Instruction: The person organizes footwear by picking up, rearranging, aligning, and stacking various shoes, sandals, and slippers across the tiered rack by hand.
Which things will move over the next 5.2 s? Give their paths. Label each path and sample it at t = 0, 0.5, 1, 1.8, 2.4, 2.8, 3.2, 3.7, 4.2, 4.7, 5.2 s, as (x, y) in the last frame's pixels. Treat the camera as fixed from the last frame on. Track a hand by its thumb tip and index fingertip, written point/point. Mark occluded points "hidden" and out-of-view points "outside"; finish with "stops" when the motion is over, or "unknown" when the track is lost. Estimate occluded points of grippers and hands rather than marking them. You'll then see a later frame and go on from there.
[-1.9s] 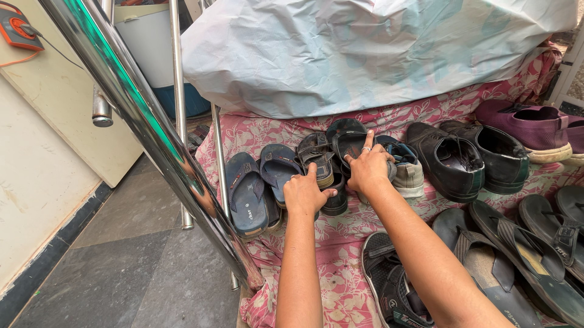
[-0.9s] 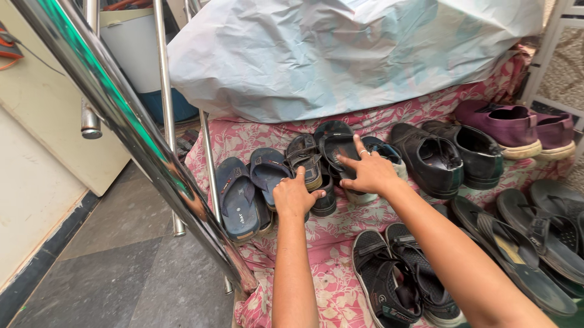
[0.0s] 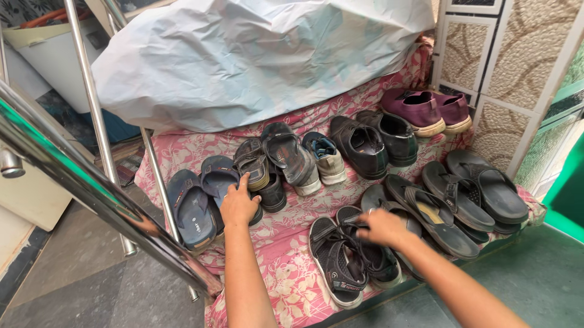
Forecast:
black sports sandal with white sole: (336, 261) (336, 261) (342, 266) (321, 271) (337, 230) (354, 176) (341, 151) (359, 124) (322, 134) (314, 132) (306, 129)
black sports sandal with loose strap: (372, 253) (369, 253) (369, 254) (369, 253) (370, 256) (372, 259) (365, 244) stops
left hand: (259, 199)/(245, 173) (269, 192)/(266, 179) (350, 260)/(334, 238) (311, 247)/(316, 240) (318, 212)/(325, 198) (329, 167)/(333, 153) (320, 141)/(317, 129) (305, 134)/(294, 126) (277, 172)/(260, 154) (274, 184)/(263, 161) (274, 184)/(263, 161)
right hand: (357, 235)/(357, 220) (354, 259)/(353, 233) (359, 259)/(358, 236) (365, 258)/(360, 240) (357, 255)/(356, 242) (360, 264)/(356, 246) (380, 159)/(358, 159) (377, 141)/(371, 140) (341, 137)/(335, 134) (328, 130)/(333, 128) (297, 148)/(299, 116)

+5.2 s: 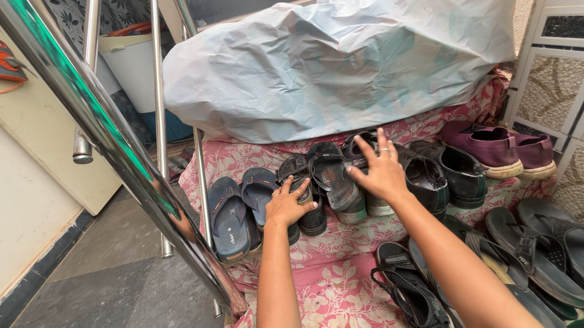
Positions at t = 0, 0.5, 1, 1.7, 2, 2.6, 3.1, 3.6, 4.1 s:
right hand: (349, 172)/(357, 138) (344, 178)/(349, 149) (344, 179)/(352, 151) (345, 179)/(353, 152) (345, 179)/(353, 153) (344, 180)/(354, 154) (344, 179)/(354, 154) (353, 183)/(356, 149) (404, 300)/(422, 286)

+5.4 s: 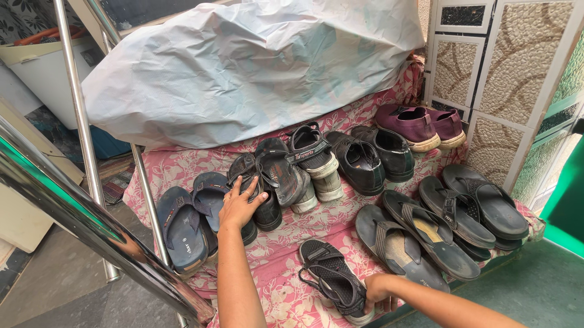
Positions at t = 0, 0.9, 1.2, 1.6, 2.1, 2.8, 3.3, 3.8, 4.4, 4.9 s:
black sports sandal with loose strap: (334, 281) (354, 268) (365, 199) (387, 139) (355, 139) (339, 140) (334, 139) (339, 139) stops
right hand: (369, 312)/(375, 309) (395, 263)/(380, 263) (406, 215)/(392, 213) (424, 154)/(415, 159) (384, 139)/(381, 147) (359, 140)/(366, 140) (331, 166)/(352, 127) (339, 167)/(356, 130) (342, 171)/(354, 131) (341, 174)/(355, 132)

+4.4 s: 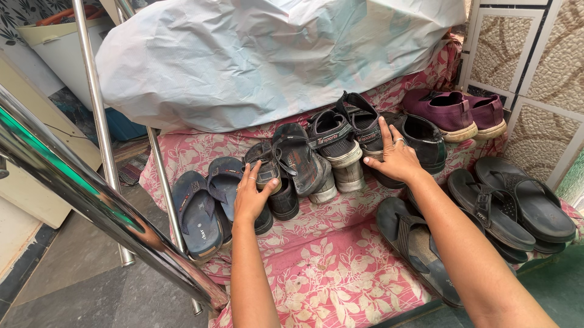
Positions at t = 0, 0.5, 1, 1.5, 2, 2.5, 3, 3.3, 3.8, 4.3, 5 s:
left hand: (277, 183)/(259, 163) (276, 180)/(257, 166) (263, 178)/(255, 167) (264, 175)/(253, 166) (264, 173)/(248, 168) (262, 176)/(246, 168) (265, 179)/(247, 164) (264, 180)/(248, 165) (264, 179)/(248, 165) (266, 182)/(253, 169) (335, 171)/(318, 147)
right hand: (366, 161)/(383, 117) (365, 164)/(383, 118) (365, 166)/(382, 118) (364, 168)/(382, 118) (365, 169)/(383, 118) (365, 169)/(383, 119) (365, 169)/(383, 119) (364, 170)/(382, 119) (367, 172)/(384, 121) (396, 175)/(404, 127) (438, 245)/(437, 198)

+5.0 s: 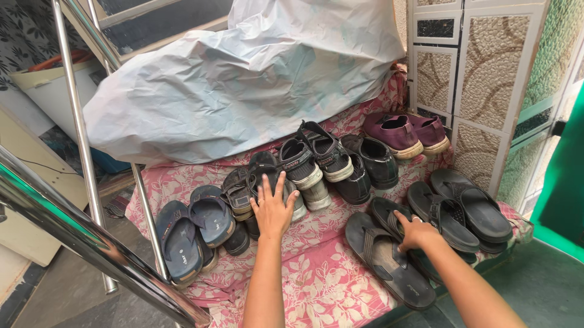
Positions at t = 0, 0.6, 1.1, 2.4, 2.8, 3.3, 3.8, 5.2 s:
black flip-flop with yellow worn patch: (411, 237) (409, 239) (413, 242) (442, 221) (444, 181) (402, 152) (376, 149) (363, 144)
left hand: (296, 192)/(281, 173) (304, 199)/(284, 180) (299, 205)/(284, 182) stops
right hand: (397, 252)/(394, 210) (406, 250)/(402, 210) (435, 268)/(459, 268) (496, 219)/(487, 221) (512, 187)/(494, 184) (451, 159)/(447, 160) (417, 155)/(413, 158) (392, 160)/(403, 149)

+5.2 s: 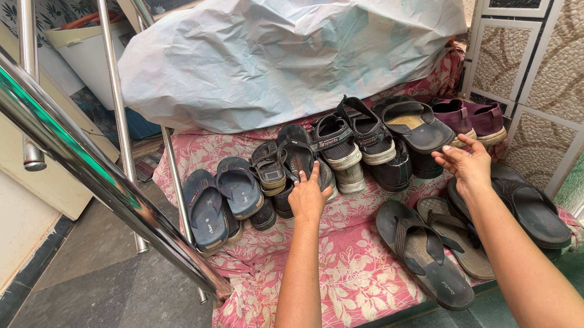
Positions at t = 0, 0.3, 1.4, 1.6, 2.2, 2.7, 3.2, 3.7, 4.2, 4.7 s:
black flip-flop with tan worn patch: (423, 254) (423, 254) (423, 254) (423, 254) (423, 254) (423, 254) (424, 254) (423, 254) (433, 262) (459, 219)
right hand: (446, 147)/(459, 136) (442, 149)/(456, 135) (438, 153)/(450, 134) (435, 153)/(447, 134) (433, 154)/(446, 135) (442, 185)/(442, 183) (450, 275)/(465, 270) (448, 292)/(454, 254) (467, 270)/(462, 264) (502, 240)/(493, 236)

